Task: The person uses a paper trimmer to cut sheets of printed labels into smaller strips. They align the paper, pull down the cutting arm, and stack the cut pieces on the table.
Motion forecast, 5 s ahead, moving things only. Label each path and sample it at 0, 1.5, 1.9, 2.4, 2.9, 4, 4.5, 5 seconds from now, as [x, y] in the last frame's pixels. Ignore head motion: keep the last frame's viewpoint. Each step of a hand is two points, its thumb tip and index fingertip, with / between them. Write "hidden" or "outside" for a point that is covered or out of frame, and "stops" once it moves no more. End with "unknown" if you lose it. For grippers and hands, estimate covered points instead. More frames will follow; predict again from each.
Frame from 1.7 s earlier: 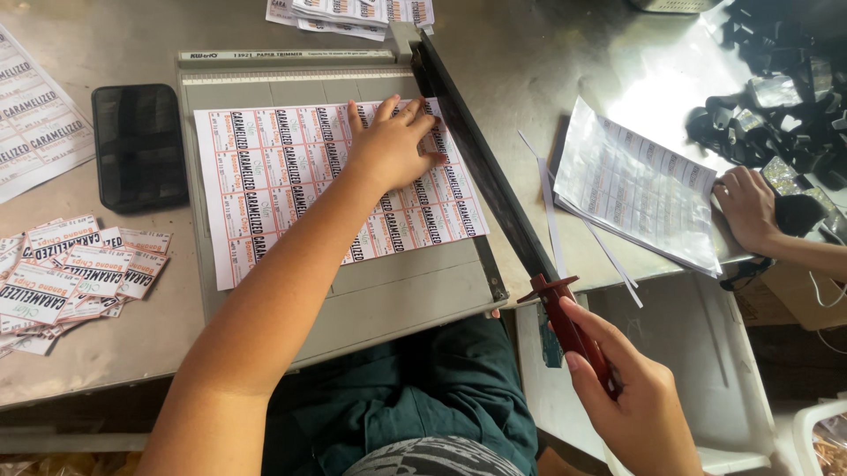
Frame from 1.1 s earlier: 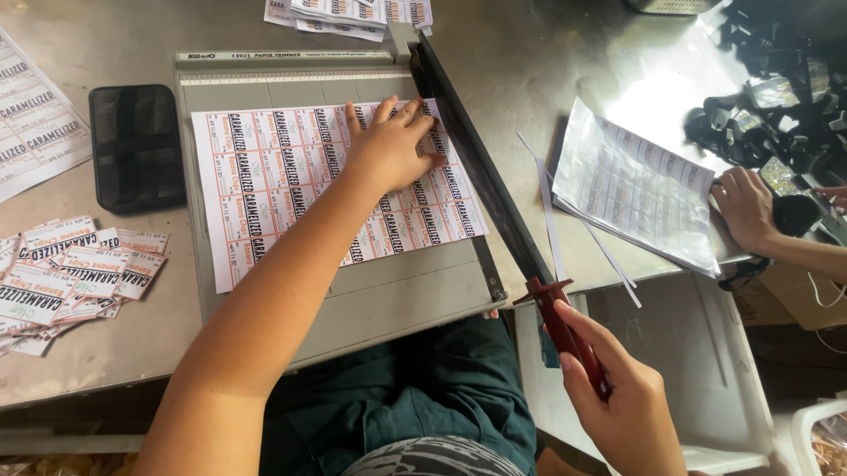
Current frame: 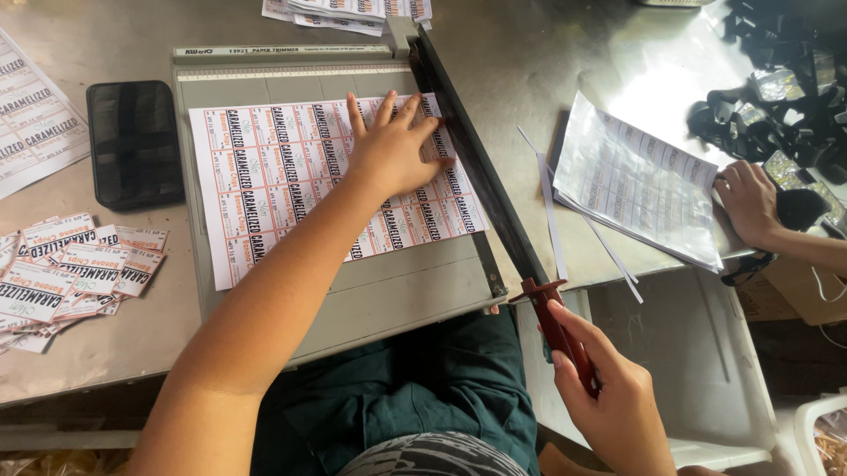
printed CARAMELIZED label sheet: [339, 182] [333, 183] [333, 182] [330, 182] [330, 180] [306, 187] [349, 226] [368, 197]
paper trimmer cutting arm with red handle: [506, 218] [500, 221] [498, 222] [497, 223] [497, 222] [495, 224] [532, 248] [527, 232]
left hand: [450, 168]/[435, 123] [461, 218]/[443, 130] [463, 219]/[443, 132] [464, 221]/[440, 139] [471, 228]/[438, 138] [403, 211]/[376, 138] [435, 186]/[416, 130] [437, 147]/[419, 96]
right hand: [556, 358]/[561, 306] [547, 357]/[553, 306] [546, 358]/[551, 309] [542, 360]/[546, 311] [541, 360]/[545, 309] [532, 365]/[538, 316] [576, 391]/[573, 318] [585, 364]/[576, 299]

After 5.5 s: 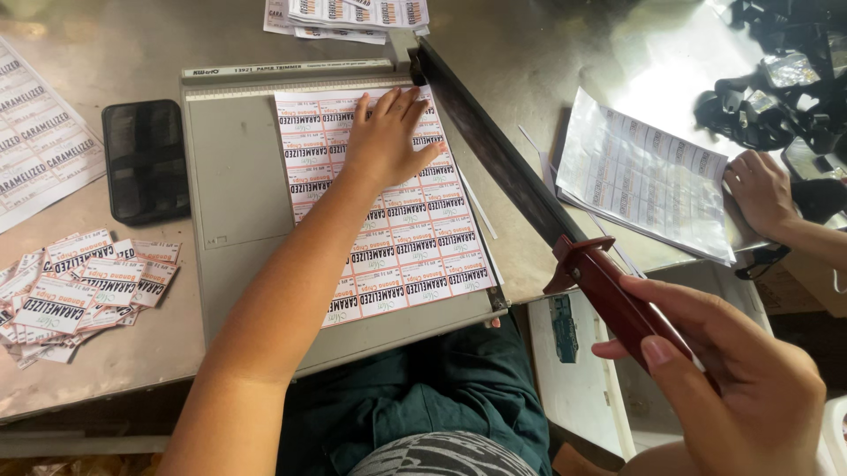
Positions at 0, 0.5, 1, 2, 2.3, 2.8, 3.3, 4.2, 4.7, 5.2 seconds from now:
paper trimmer cutting arm with red handle: [549, 222] [556, 217] [538, 229] [536, 234] [533, 235] [558, 219] [536, 227] stops
right hand: [655, 345]/[640, 290] [663, 325]/[644, 276] [631, 351]/[621, 301] [620, 356]/[612, 310] [618, 356]/[610, 309] [661, 335]/[649, 283] [627, 356]/[617, 305] [630, 360]/[617, 309] [637, 349]/[624, 303] [631, 350]/[622, 303]

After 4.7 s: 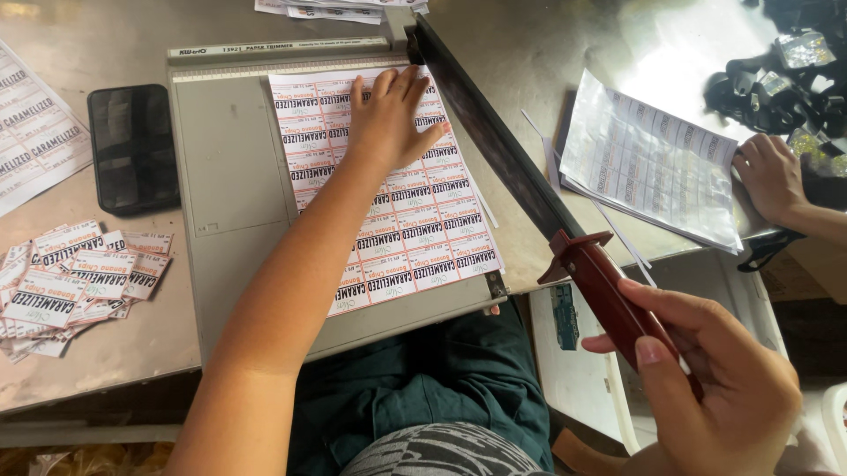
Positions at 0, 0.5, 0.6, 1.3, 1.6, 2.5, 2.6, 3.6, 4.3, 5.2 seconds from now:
paper trimmer cutting arm with red handle: [547, 209] [543, 211] [541, 211] [527, 220] [527, 219] [516, 220] [513, 221] [506, 217] [495, 213] [496, 215]
left hand: [444, 128]/[422, 78] [446, 129]/[422, 77] [445, 129]/[422, 77] [452, 159]/[427, 83] [452, 174]/[431, 85] [452, 175]/[430, 87] [450, 174]/[430, 87] [451, 171]/[425, 86] [476, 234]/[443, 129] [476, 240]/[440, 135]
right hand: [647, 340]/[634, 292] [640, 340]/[632, 293] [637, 341]/[629, 295] [612, 354]/[608, 310] [612, 354]/[607, 311] [587, 360]/[585, 319] [582, 361]/[581, 320] [570, 364]/[573, 327] [529, 350]/[563, 276] [534, 341]/[550, 276]

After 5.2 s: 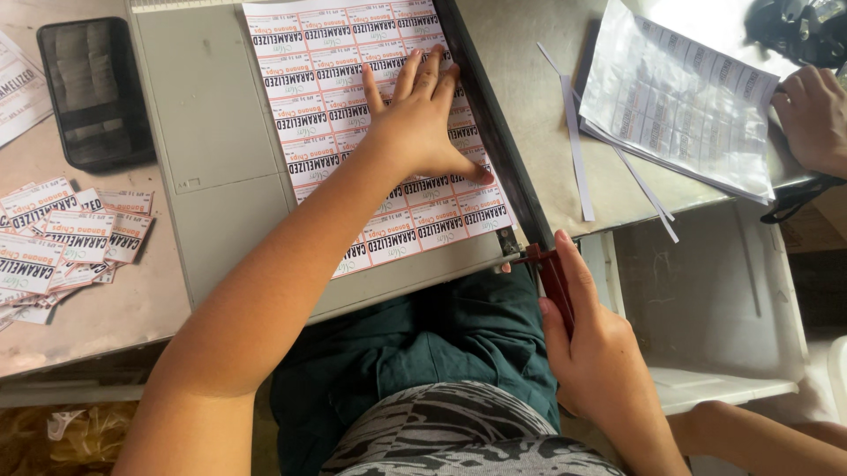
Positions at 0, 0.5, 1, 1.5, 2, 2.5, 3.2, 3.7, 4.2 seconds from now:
printed CARAMELIZED label sheet: [371, 130] [371, 129] [370, 129] [367, 128] [338, 149] [311, 138] [348, 126] [346, 124] [343, 132]
paper trimmer cutting arm with red handle: [508, 164] [506, 166] [504, 167] [500, 167] [497, 165] [561, 173] [547, 159] [543, 158] [540, 154]
left hand: [484, 192]/[446, 68] [481, 193]/[446, 69] [481, 192]/[444, 71] [481, 191]/[445, 69] [423, 226]/[452, 126] [412, 184]/[414, 105] [443, 159]/[434, 71] [443, 169]/[436, 79] [443, 172]/[435, 82]
right hand: [544, 304]/[567, 234] [541, 306]/[564, 235] [538, 306]/[560, 236] [533, 301]/[553, 239] [539, 324]/[554, 256] [666, 340]/[620, 268] [599, 320]/[605, 230] [599, 315]/[600, 244] [605, 311]/[608, 246]

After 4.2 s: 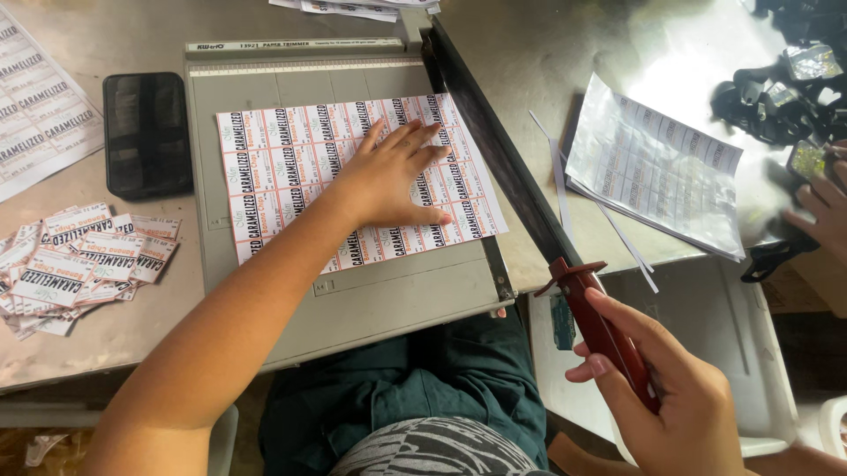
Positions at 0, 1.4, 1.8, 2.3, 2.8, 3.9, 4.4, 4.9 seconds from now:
right hand: [594, 359]/[596, 298] [586, 354]/[589, 298] [589, 356]/[590, 298] [587, 352]/[592, 296] [580, 353]/[586, 300] [574, 359]/[582, 305] [574, 364]/[578, 308] [569, 365]/[574, 312]

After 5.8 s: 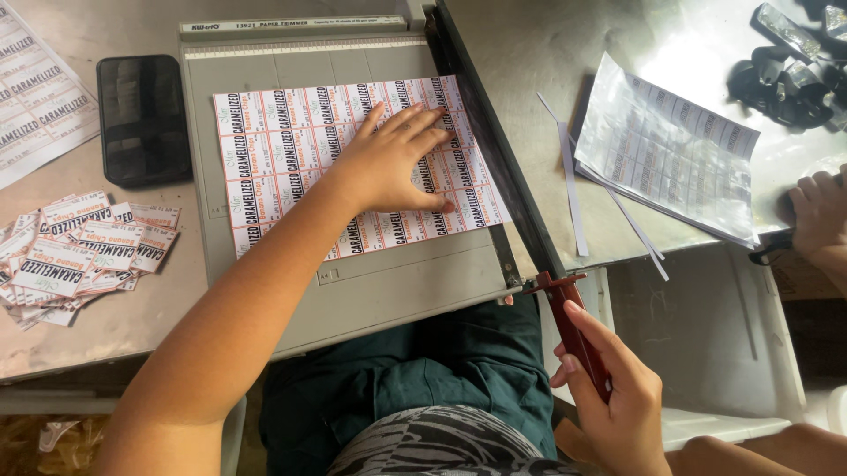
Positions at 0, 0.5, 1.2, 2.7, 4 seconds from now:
paper trimmer cutting arm with red handle: [521, 208] [517, 205] [511, 205] [506, 205] [596, 181]
left hand: [450, 216]/[445, 132] [450, 213]/[458, 149] [449, 214]/[459, 151] [467, 218]/[474, 193] [418, 182]/[413, 146]
right hand: [567, 357]/[573, 307] [564, 356]/[568, 308] [561, 355]/[566, 308] [544, 356]/[552, 311] [755, 343]/[669, 264]

